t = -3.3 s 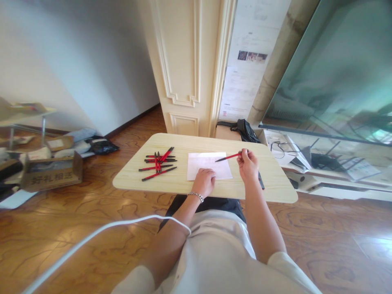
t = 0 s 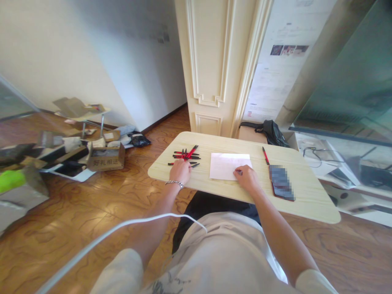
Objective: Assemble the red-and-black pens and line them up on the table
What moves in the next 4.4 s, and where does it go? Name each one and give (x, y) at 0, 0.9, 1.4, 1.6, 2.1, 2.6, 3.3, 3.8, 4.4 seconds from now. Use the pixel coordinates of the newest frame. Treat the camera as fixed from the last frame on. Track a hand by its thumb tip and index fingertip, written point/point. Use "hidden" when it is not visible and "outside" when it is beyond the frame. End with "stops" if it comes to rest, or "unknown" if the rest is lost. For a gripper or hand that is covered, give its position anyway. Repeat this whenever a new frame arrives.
red-and-black pen: (184, 169) (229, 165) (236, 172) (236, 173) (236, 175) (232, 173) (233, 180) stops
black pen grip tip: hidden (224, 154) (231, 163) (232, 164) (231, 163) (231, 158) (235, 164) stops
left hand: (192, 168)/(191, 169) (230, 160)/(229, 160) (226, 174)/(227, 173) (227, 175)/(228, 173) (225, 174)/(227, 172) (232, 169)/(232, 169) (237, 172)/(235, 177) stops
right hand: (237, 172)/(236, 171) (231, 170)/(229, 167) (234, 173)/(236, 173) (233, 173)/(237, 174) (230, 163)/(235, 164) (232, 159)/(230, 163) (237, 161)/(232, 165) (236, 162)/(233, 165) (237, 164)/(232, 166)

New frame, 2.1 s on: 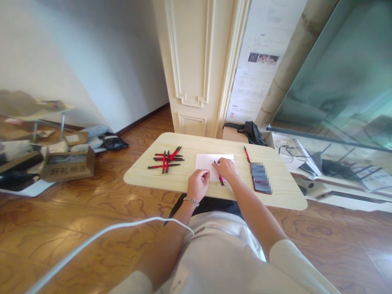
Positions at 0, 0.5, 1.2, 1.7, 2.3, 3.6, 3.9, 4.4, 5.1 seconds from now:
red-and-black pen: (219, 175) (215, 173) (216, 180) (215, 182) (215, 183) (214, 187) (211, 190) (207, 188) (210, 191)
black pen grip tip: (215, 163) (214, 159) (218, 164) (217, 167) (217, 167) (219, 161) (222, 152) (209, 167) (210, 168)
thin pen ink refill: hidden hidden hidden hidden hidden (217, 171) (216, 169) (208, 172) (219, 163)
left hand: (209, 175)/(210, 173) (215, 170)/(215, 169) (219, 172)/(218, 177) (219, 174)/(219, 178) (219, 175)/(219, 178) (219, 176)/(220, 175) (217, 178)/(218, 178) (211, 176)/(211, 177) (214, 178)/(214, 178)
right hand: (214, 164)/(218, 164) (215, 160)/(213, 163) (220, 161)/(215, 165) (219, 163)/(216, 165) (219, 164)/(215, 166) (220, 162)/(217, 160) (221, 152)/(220, 151) (208, 167)/(209, 168) (217, 161)/(218, 166)

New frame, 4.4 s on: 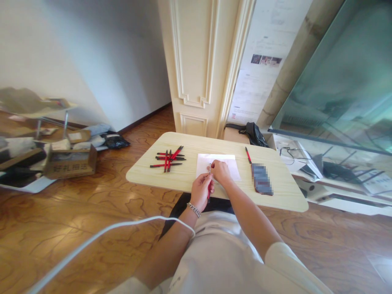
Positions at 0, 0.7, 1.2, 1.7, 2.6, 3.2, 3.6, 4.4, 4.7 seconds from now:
red-and-black pen: (209, 187) (212, 191) (212, 190) (215, 193) (216, 188) (217, 183) (217, 188) (220, 180) (230, 170)
thin pen ink refill: (210, 171) (221, 163) (219, 167) (225, 163) (223, 169) stops
left hand: (213, 176)/(213, 177) (216, 177)/(216, 178) (216, 177)/(216, 178) (221, 180)/(221, 180) (218, 175)/(217, 174) (220, 175)/(216, 171) stops
right hand: (210, 167)/(211, 168) (219, 161)/(220, 166) (218, 165)/(219, 170) (225, 159)/(223, 163) (223, 165)/(221, 169) (221, 175)/(218, 181) (227, 168)/(225, 169) (222, 183)/(221, 183) (231, 171)/(230, 170)

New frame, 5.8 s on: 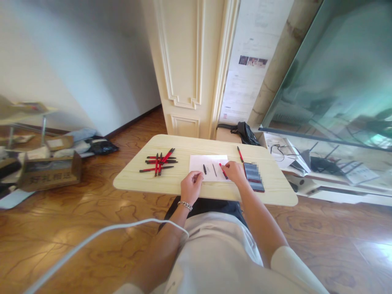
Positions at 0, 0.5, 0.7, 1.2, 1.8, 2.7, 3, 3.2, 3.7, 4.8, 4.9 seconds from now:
red-and-black pen: (224, 171) (221, 168) (214, 168) (206, 171) stops
left hand: (203, 175)/(203, 175) (206, 174)/(206, 174) (212, 174)/(211, 169) (209, 172)/(208, 171) stops
right hand: (223, 166)/(225, 169) (220, 164)/(221, 168) (214, 164)/(214, 166) (220, 168)/(217, 167) (219, 165)/(216, 165) (217, 164)/(213, 163) (222, 163)/(219, 162) (221, 169)/(219, 169) (221, 168)/(218, 168) (213, 168)/(217, 169) (213, 168)/(217, 169)

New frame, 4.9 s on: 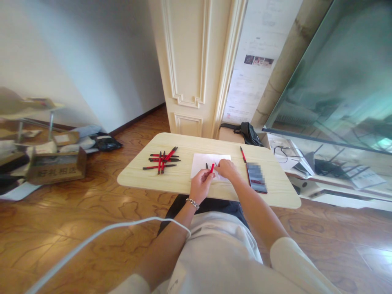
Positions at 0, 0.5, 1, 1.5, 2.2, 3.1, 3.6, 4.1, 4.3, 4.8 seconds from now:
black pen grip tip: (207, 167) (207, 167) (207, 167) (207, 167) (207, 167) (207, 167) (207, 167) (207, 166) (209, 161) (220, 147)
thin pen ink refill: (217, 170) (223, 149) (215, 157) (215, 158) (211, 158) (216, 156) (213, 159) (212, 156) (212, 156) (216, 157)
right hand: (216, 168)/(219, 168) (224, 149)/(222, 148) (214, 158)/(214, 158) (213, 160)/(213, 161) (213, 168)/(214, 168) (221, 147)/(219, 148) (215, 156)/(214, 157) (206, 167)/(210, 168) (208, 162)/(210, 165) (224, 141)/(223, 140)

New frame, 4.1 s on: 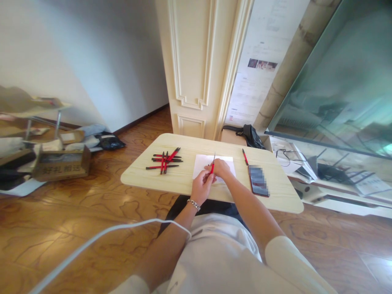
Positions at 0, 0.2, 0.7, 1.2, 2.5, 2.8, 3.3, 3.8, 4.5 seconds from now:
red-and-black pen: (211, 171) (211, 172) (213, 173) (213, 173) (215, 172) (217, 173) (216, 176) stops
black pen grip tip: (209, 167) (211, 163) (223, 149) (223, 150) (219, 161) (220, 163) (218, 162) (216, 164) (219, 166)
left hand: (214, 175)/(213, 173) (213, 175)/(213, 173) (215, 176)/(214, 174) (215, 177)/(214, 174) (215, 177)/(216, 175) (217, 178)/(218, 179) (221, 180)/(219, 178) (221, 181)/(220, 180) (222, 182)/(221, 182)
right hand: (208, 168)/(212, 170) (210, 163)/(212, 166) (227, 143)/(226, 142) (227, 144)/(227, 142) (220, 158)/(219, 157) (222, 161)/(221, 160) (216, 162)/(217, 167) (217, 164)/(214, 164) (218, 164)/(217, 166)

